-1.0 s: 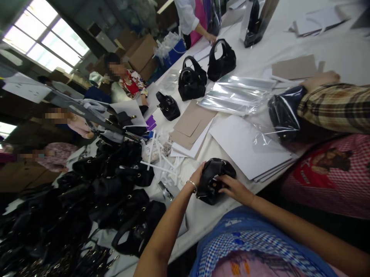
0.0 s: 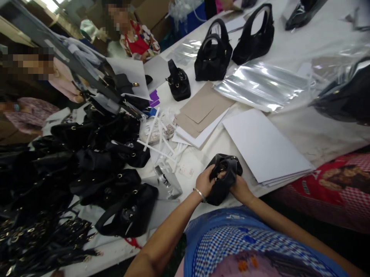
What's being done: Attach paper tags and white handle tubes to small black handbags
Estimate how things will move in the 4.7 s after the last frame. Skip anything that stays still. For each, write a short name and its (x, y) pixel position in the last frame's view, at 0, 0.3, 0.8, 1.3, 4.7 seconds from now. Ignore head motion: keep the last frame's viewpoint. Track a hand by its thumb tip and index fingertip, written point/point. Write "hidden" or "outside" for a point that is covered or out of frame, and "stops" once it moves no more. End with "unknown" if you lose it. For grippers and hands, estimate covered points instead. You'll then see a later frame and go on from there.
small black handbag: (222, 178) (222, 179) (223, 178) (224, 176) (212, 168)
left hand: (215, 179)/(217, 165) (215, 180)/(213, 169) (218, 176)/(212, 168) (215, 173)/(211, 167) (201, 161)/(203, 158)
right hand: (224, 179)/(220, 176) (226, 183)/(224, 176) (230, 184)/(224, 179) (234, 185)/(227, 180) (226, 165)/(223, 159)

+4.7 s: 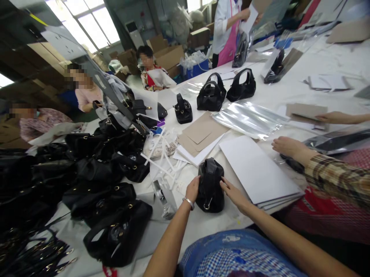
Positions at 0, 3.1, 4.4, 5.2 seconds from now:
small black handbag: (210, 185) (220, 195) stops
white handle tube: hidden (237, 199) (229, 220) (230, 218)
left hand: (199, 177)/(201, 175) (232, 210)/(235, 202) (218, 233)/(220, 226) (223, 238)/(223, 236)
right hand: (222, 183)/(220, 178) (268, 198)/(258, 188) (245, 215)/(233, 203) (222, 229)/(220, 220)

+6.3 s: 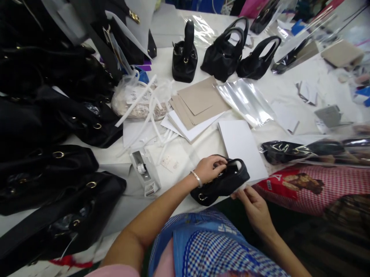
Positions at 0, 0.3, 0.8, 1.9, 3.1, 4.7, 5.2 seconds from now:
small black handbag: (221, 182) (216, 179) (217, 181) (219, 180) (210, 164) (235, 82) (235, 82)
left hand: (226, 168)/(229, 166) (220, 189)/(225, 183) (224, 194)/(225, 187) (244, 192)/(238, 176) (236, 171)/(217, 161) unknown
right hand: (239, 191)/(235, 188) (235, 190)/(230, 187) (238, 194)/(231, 183) (237, 198)/(230, 200) (259, 199)/(242, 178) (222, 37)/(225, 24) (199, 8)/(196, 19)

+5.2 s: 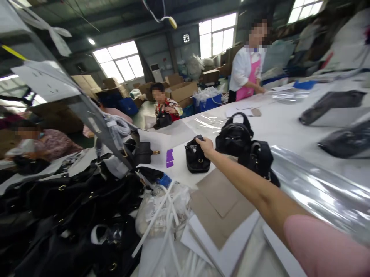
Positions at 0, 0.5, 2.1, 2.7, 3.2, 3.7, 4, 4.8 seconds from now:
small black handbag: (260, 162) (260, 162) (236, 163) (233, 164) stops
small black handbag: (197, 155) outside hidden outside outside outside stops
right hand: (197, 140)/(198, 142) outside (252, 159)/(248, 154) unknown

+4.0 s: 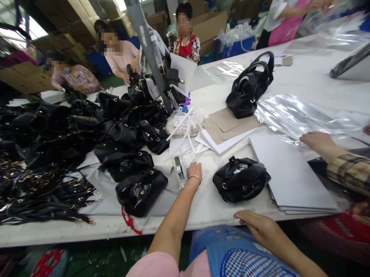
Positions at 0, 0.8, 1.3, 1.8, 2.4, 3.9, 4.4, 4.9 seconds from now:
paper tag with string: hidden (202, 171) (251, 185) hidden hidden hidden hidden hidden
left hand: (198, 168)/(201, 165) (196, 160)/(198, 162) (219, 202)/(220, 206) (239, 214)/(237, 219) (224, 192)/(224, 184) unknown
right hand: (247, 221)/(234, 217) (217, 189)/(212, 181) (249, 190)/(248, 196) (236, 223)/(229, 210) (251, 203)/(247, 198) unknown

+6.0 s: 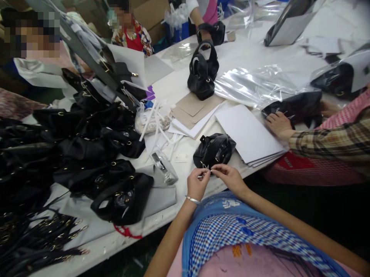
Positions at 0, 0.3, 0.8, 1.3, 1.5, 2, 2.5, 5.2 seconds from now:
paper tag with string: hidden hidden hidden (207, 178) (208, 174) (208, 174) (226, 164) (222, 155)
left hand: (209, 173)/(210, 172) (208, 172)/(209, 172) (207, 172)/(207, 172) (210, 176)/(211, 170) (212, 176)/(203, 166) (206, 176)/(199, 166) (210, 170)/(209, 167) (221, 153)/(219, 150)
right hand: (213, 171)/(212, 169) (212, 170)/(212, 167) (210, 171)/(210, 168) (211, 170)/(211, 168) (214, 172)/(213, 170) (220, 175)/(217, 185) (231, 165)/(229, 168) (225, 163)/(224, 161)

